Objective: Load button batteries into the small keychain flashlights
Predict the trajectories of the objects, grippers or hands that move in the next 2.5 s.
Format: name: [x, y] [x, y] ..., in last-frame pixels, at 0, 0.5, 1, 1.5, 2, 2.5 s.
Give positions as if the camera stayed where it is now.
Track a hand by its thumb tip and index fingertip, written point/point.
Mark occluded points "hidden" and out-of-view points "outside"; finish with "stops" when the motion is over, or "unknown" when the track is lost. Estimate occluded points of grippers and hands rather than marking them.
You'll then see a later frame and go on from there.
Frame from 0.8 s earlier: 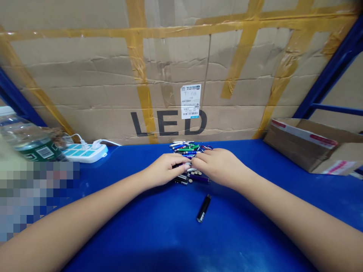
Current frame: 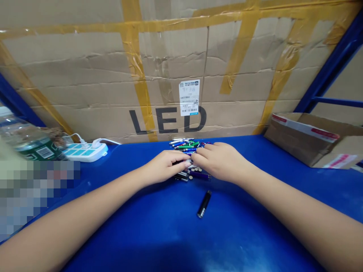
small metal carabiner clip: hidden [193, 157] [194, 159] [228, 153] hidden hidden
left hand: [190, 164]/[195, 166] [189, 162]/[192, 165] [192, 164]/[193, 162] [183, 152]/[186, 149] [189, 159]/[193, 157] [193, 159]/[191, 167]
right hand: [198, 160]/[198, 163] [193, 160]/[199, 165] [191, 157]/[201, 170] [229, 155]/[230, 157] [226, 166]/[225, 168] [194, 160]/[190, 152]

